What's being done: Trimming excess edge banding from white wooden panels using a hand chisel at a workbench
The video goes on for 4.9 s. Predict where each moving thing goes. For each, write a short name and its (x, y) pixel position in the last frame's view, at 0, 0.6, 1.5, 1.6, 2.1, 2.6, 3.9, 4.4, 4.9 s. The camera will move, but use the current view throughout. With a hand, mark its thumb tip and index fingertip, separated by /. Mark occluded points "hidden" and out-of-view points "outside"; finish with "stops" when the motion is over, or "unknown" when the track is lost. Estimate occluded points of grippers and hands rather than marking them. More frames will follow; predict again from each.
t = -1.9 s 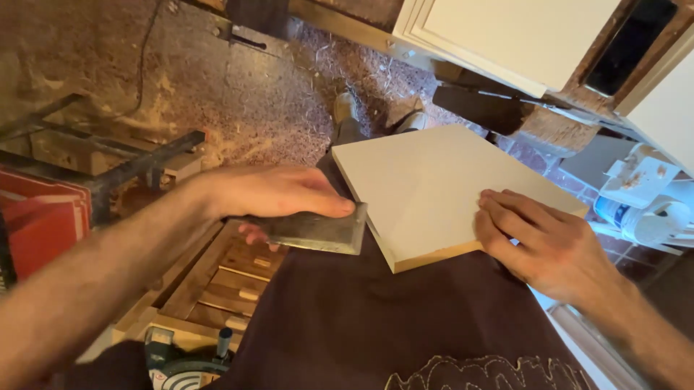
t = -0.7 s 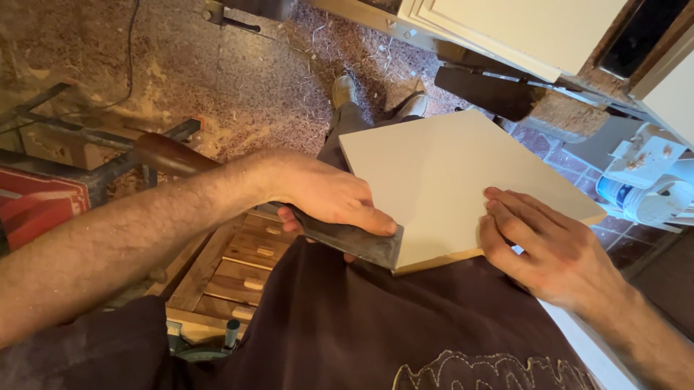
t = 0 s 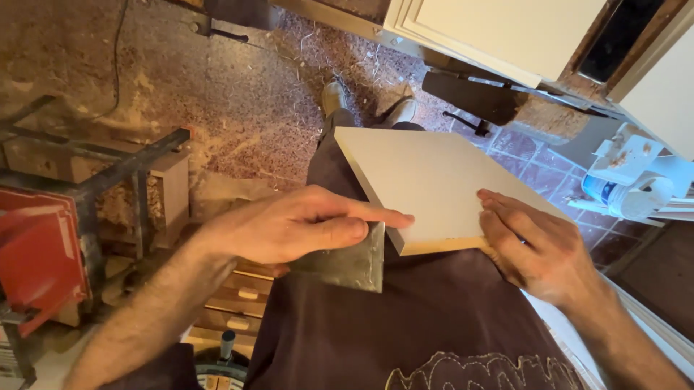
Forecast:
wide chisel with wooden handle: (314, 263) (343, 277) (273, 226) (272, 224) (274, 238) (301, 290) (646, 206) outside outside
white square wooden panel: (439, 186) (434, 183) (429, 202) (429, 200) (427, 194) (460, 162) hidden hidden hidden
left hand: (354, 232)/(404, 221) (357, 247)/(406, 198) (355, 236)/(295, 231) (355, 238)/(300, 233) (365, 232)/(301, 243) (326, 240)/(404, 207) (667, 238)/(623, 221) outside outside
right hand: (482, 236)/(485, 219) (484, 231)/(489, 200) (453, 237)/(455, 240) (452, 236)/(455, 240) (458, 234)/(455, 234) (547, 194)/(548, 181) unknown

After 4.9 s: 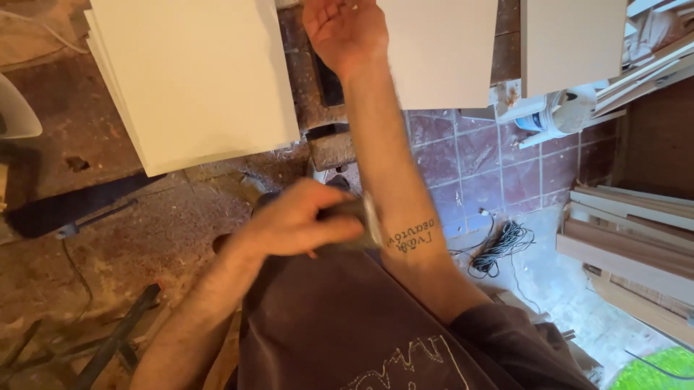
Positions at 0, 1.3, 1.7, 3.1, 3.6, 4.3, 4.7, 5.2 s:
wide chisel with wooden handle: (334, 222) (194, 274) (141, 283) hidden hidden (113, 272) (79, 364) (77, 362)
white square wooden panel: hidden (463, 51) (524, 56) (427, 21) stops
white square wooden panel: (573, 41) (573, 41) (573, 41) (573, 41) (605, 14) (366, 139) (246, 200) (220, 226)
left hand: (359, 228)/(353, 234) (188, 237)/(215, 236) (138, 246)/(164, 250) unknown
right hand: outside (503, 94)/(498, 104) (599, 117)/(587, 109) (565, 111)/(547, 116) (614, 67)/(578, 92) (448, 62)/(461, 90) (240, 123)/(287, 143) (206, 159)/(262, 174)

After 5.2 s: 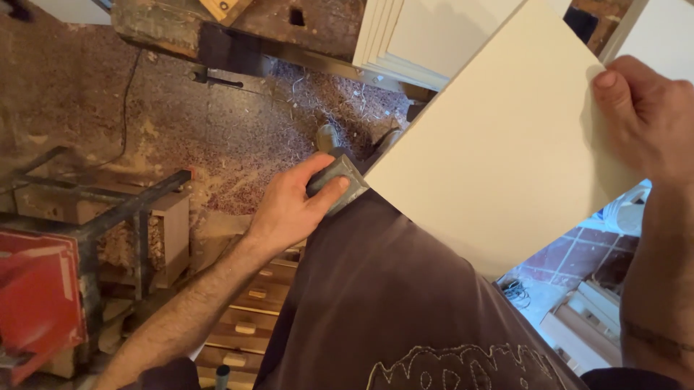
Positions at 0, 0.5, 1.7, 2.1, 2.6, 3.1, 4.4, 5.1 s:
wide chisel with wooden handle: (323, 193) (345, 181) outside (290, 236) (243, 247) (250, 242) (308, 230) (274, 211)
white square wooden panel: (510, 141) (512, 153) (538, 155) (475, 195) (429, 173) (381, 177) (395, 190) (334, 227)
left hand: (344, 180)/(337, 162) (371, 172)/(365, 173) unknown
right hand: (604, 72)/(621, 112) (603, 83)/(624, 121) (624, 194)/(668, 131) (564, 285)/(579, 221) (505, 243)/(516, 190) (445, 239)/(440, 196) (453, 261)/(439, 218) (381, 312)/(366, 280)

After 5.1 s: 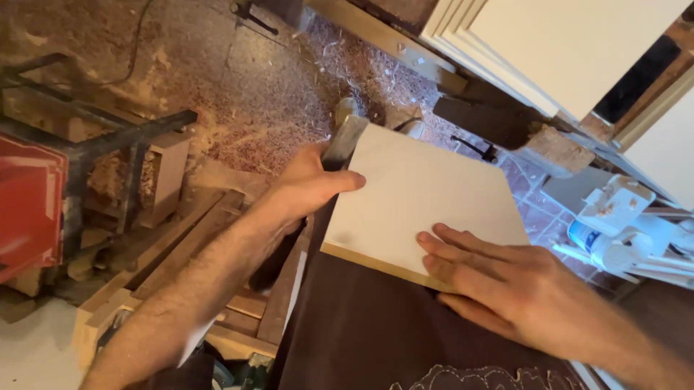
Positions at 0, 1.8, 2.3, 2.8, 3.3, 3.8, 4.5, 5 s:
wide chisel with wooden handle: (325, 173) (299, 264) (304, 252) (313, 239) (317, 181) hidden (239, 287) (258, 270)
white square wooden panel: (425, 206) hidden (526, 175) (522, 189) (473, 192) (404, 225) (336, 202) (355, 198)
left hand: (359, 180)/(361, 162) (321, 252)/(340, 222) (329, 234)/(330, 249) (342, 220)/(341, 239) (349, 145)/(355, 98) unknown

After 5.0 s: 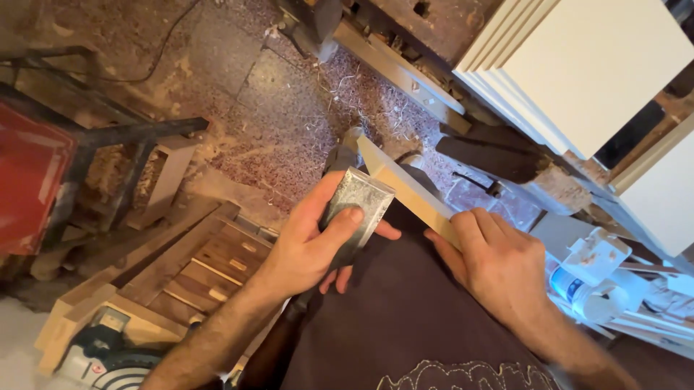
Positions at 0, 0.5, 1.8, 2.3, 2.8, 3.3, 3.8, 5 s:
wide chisel with wooden handle: (338, 238) (349, 238) (296, 229) (309, 211) (305, 219) (306, 219) (317, 220) (362, 165)
white square wooden panel: (412, 193) (419, 194) (428, 222) (436, 220) (433, 216) (436, 215) (441, 215) (497, 175)
left hand: (359, 210)/(369, 192) (369, 212)/(377, 197) (359, 246)/(311, 252) (363, 242)/(320, 236) (369, 249)/(311, 237) (371, 250)/(313, 237) (382, 248)/(321, 237) (390, 138)/(417, 186)
right hand: (429, 229)/(464, 235) (434, 235)/(467, 242) (456, 254)/(455, 257) (459, 253)/(459, 254) (454, 247)/(455, 253) (457, 247)/(458, 254) (460, 246)/(460, 252) (575, 221)/(579, 215)

